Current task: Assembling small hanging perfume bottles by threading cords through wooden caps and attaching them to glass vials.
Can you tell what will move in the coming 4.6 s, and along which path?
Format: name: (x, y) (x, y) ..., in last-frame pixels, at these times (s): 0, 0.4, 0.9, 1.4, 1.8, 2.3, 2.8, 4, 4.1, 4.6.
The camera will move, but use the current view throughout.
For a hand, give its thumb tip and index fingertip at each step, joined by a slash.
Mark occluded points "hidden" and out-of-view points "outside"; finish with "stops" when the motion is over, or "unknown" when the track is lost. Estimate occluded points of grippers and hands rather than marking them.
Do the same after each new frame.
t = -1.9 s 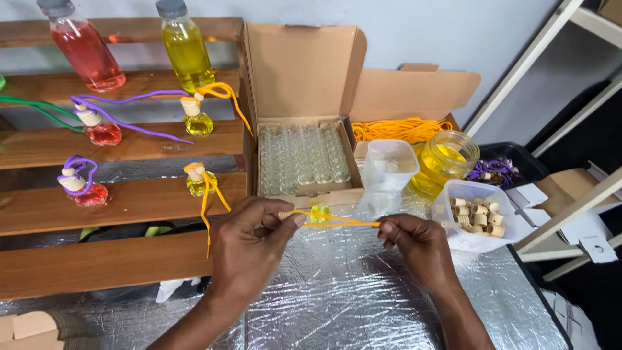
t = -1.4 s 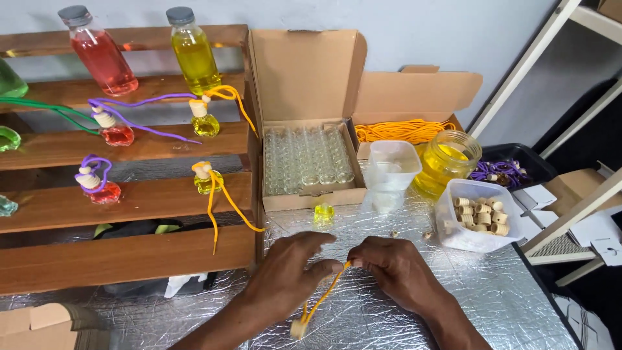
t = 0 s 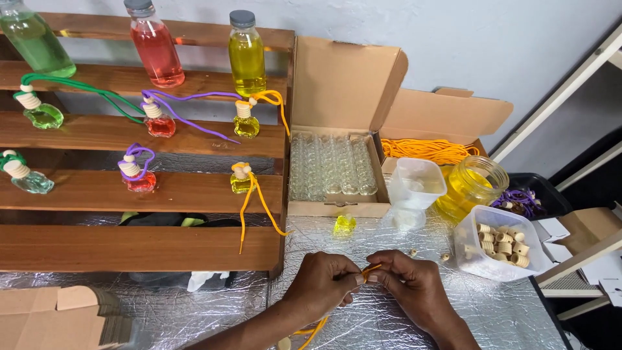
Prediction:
orange cord: (317, 328) (313, 334) (352, 308) (351, 296) (349, 306) (372, 317) (383, 297) (400, 310) (388, 311) (377, 305)
wooden bottle cap: (285, 344) hidden hidden hidden hidden hidden hidden (386, 293) (374, 295) (366, 293)
small wooden bead: (413, 253) (413, 253) (413, 253) (413, 253) (413, 253) (413, 253) (413, 253) (367, 278) (359, 268) (362, 268)
left hand: (364, 277)/(364, 283) (365, 278)/(367, 283) (373, 289)/(356, 303) (369, 275)/(370, 289) (368, 286)/(371, 290) (368, 278)/(370, 278) (360, 263)/(366, 247) (367, 272)/(372, 271) (358, 265)/(361, 264) (360, 264)/(368, 264)
right hand: (372, 275)/(370, 260) (377, 270)/(374, 266) (370, 275)/(373, 282) (375, 270)/(366, 266) (367, 274)/(367, 276) (365, 284)/(364, 292) (390, 262)/(389, 263) (403, 268)/(407, 275) (393, 279)/(391, 282) (380, 274)/(380, 280)

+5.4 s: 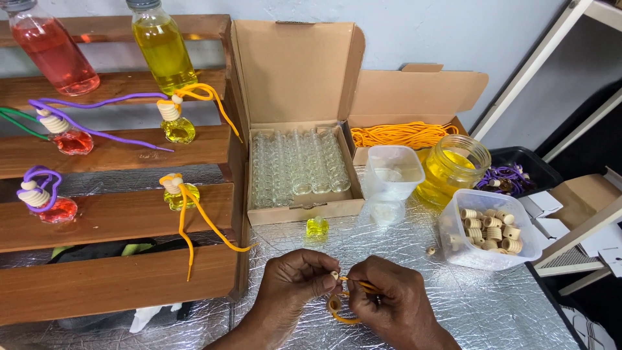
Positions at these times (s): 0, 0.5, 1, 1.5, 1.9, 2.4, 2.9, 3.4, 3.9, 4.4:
orange cord: (347, 320) (350, 318) (348, 316) (353, 315) (353, 315) (352, 317) (339, 280) (334, 256) (331, 248) (308, 294)
wooden bottle cap: (334, 303) (337, 302) (336, 302) (339, 302) (337, 301) (336, 303) (334, 308) (351, 295) (351, 294) hidden
small wooden bead: (334, 275) (337, 277) (338, 277) (338, 274) (337, 273) (340, 277) (347, 281) (356, 286) (356, 282) (354, 278)
left hand: (338, 281)/(336, 266) (337, 283)/(337, 269) (340, 285)/(336, 263) (339, 283)/(335, 261) (337, 279)/(332, 269) (336, 276)/(334, 275) (321, 263)/(323, 272) (316, 210)/(314, 218) (317, 171)/(312, 194) (259, 275)/(260, 266)
right hand: (353, 281)/(352, 288) (354, 281)/(352, 288) (349, 283)/(350, 286) (352, 278)/(345, 276) (347, 279)/(339, 271) (340, 289)/(334, 270) (343, 291)/(341, 288) (349, 290)/(346, 283) (351, 286)/(346, 278) (350, 287)/(344, 271)

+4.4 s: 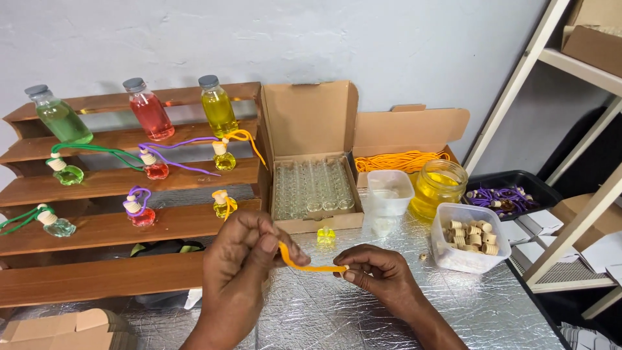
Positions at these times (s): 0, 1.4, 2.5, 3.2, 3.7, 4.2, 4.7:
orange cord: (306, 267) (310, 304) (334, 308) (344, 305) (342, 304) (343, 310) (344, 313)
small wooden bead: (346, 268) (329, 273) (334, 274) (336, 272) (335, 269) (336, 278) (333, 278)
left hand: (271, 236)/(272, 234) (332, 283)/(339, 258) (335, 285)/(333, 273) (333, 284)/(334, 272) (331, 280)/(332, 267) (338, 289)/(335, 268) (338, 289)/(334, 270)
right hand: (344, 276)/(339, 263) (334, 276)/(326, 266) (337, 280)/(331, 268) (338, 276)/(330, 265) (342, 272)/(331, 261) (338, 284)/(333, 276) (339, 283)/(334, 276)

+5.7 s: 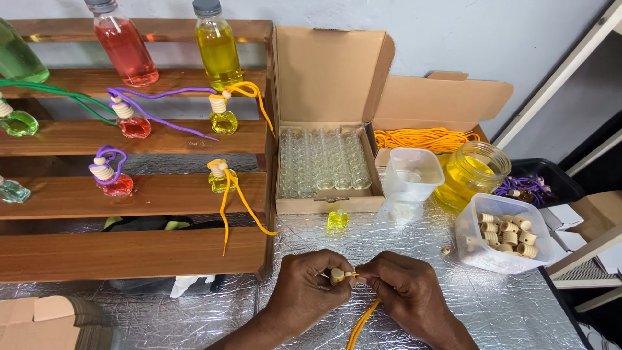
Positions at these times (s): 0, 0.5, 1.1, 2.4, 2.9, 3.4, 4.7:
orange cord: (365, 317) (371, 321) (373, 326) (374, 301) (368, 291) (356, 270) (362, 282)
wooden bottle cap: (337, 276) (337, 275) (341, 278) (390, 236) (365, 238) (346, 232) (347, 245)
small wooden bead: (348, 275) (349, 274) (352, 278) hidden hidden hidden (355, 252)
small glass vial of yellow perfume: (337, 220) (337, 220) (337, 220) (336, 220) (347, 250) (342, 248) (340, 249)
left hand: (356, 284)/(352, 275) (356, 288)/(347, 243) (354, 288)/(344, 238) (344, 229)/(331, 217) (355, 261)/(354, 251) (353, 256)/(357, 242) (351, 258)/(355, 236)
right hand: (364, 275)/(357, 274) (350, 287)/(346, 268) (346, 287)/(351, 283) (391, 241)/(385, 233) (371, 243)/(360, 231) (355, 233)/(344, 222) (358, 246)/(337, 233)

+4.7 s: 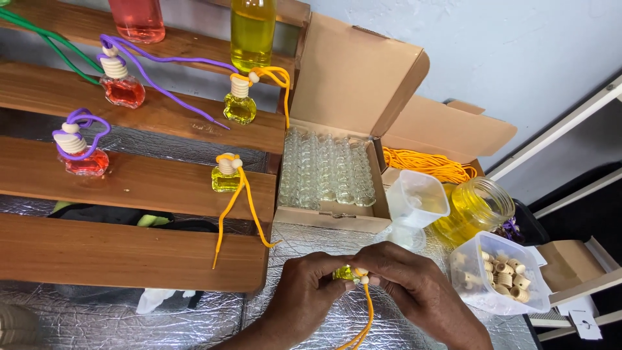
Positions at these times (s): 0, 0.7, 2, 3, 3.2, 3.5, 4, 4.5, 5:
orange cord: (369, 316) (336, 301) (338, 304) (389, 278) (378, 296) (381, 308) (343, 302) (344, 302) (343, 292)
wooden bottle cap: (361, 273) (362, 271) (364, 269) (346, 249) (351, 253) (365, 275) (370, 276) (370, 281) (363, 270)
small wooden bead: (364, 280) (355, 262) (369, 282) (356, 257) (358, 262) (371, 282) (359, 269) (363, 276) (367, 283)
small glass vial of yellow perfume: (344, 273) (348, 276) (353, 280) (342, 264) (344, 267) (350, 277) stops
left hand: (355, 285)/(362, 260) (358, 292)/(361, 270) (361, 290)/(365, 275) (347, 271)/(344, 250) (349, 276)/(348, 258) (358, 288)/(361, 269) (361, 295)/(361, 279) (360, 295)/(366, 279) (358, 287)/(361, 273)
right hand: (372, 276)/(350, 258) (360, 296)/(363, 246) (378, 281)/(362, 246) (381, 289)/(370, 262) (412, 298)/(393, 272) (389, 274)/(364, 261) (370, 283)/(372, 275) (377, 285)/(364, 270) (382, 280)/(367, 250)

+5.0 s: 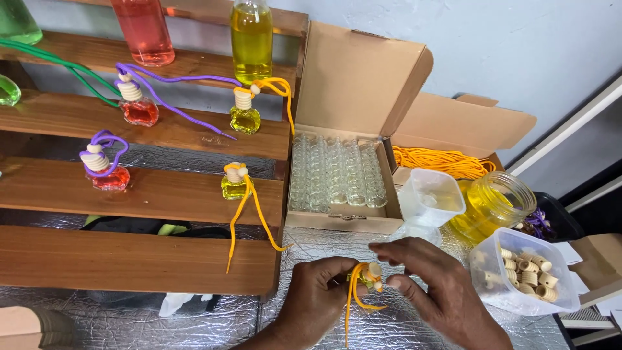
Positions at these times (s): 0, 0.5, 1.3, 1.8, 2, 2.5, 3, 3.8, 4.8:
orange cord: (353, 295) (355, 298) (355, 289) (375, 280) (374, 291) (325, 262) (315, 267) (312, 260) (332, 255)
wooden bottle cap: (372, 271) (372, 279) (367, 264) (361, 253) (362, 255) (376, 274) (377, 283) (373, 269) (365, 238)
small wooden bead: (377, 285) (367, 287) (358, 271) (355, 261) (359, 260) (369, 277) (367, 284) (361, 271) (356, 240)
small glass vial of yellow perfume: (362, 279) (359, 284) (363, 278) (354, 267) (353, 268) (367, 288) (364, 294) (359, 279) (361, 249)
left hand: (368, 289)/(370, 275) (371, 288)/(373, 287) (370, 286)/(369, 269) (361, 274)/(346, 244) (363, 276)/(342, 240) (372, 295)/(357, 268) (376, 298)/(369, 302) (371, 290)/(363, 257) (337, 288)/(318, 302)
right hand: (388, 281)/(373, 251) (377, 280)/(372, 280) (363, 303)/(356, 261) (383, 286)/(379, 286) (370, 321)/(363, 306) (390, 275)/(384, 261) (376, 292)/(371, 280) (369, 282)/(368, 272) (364, 250)/(362, 225)

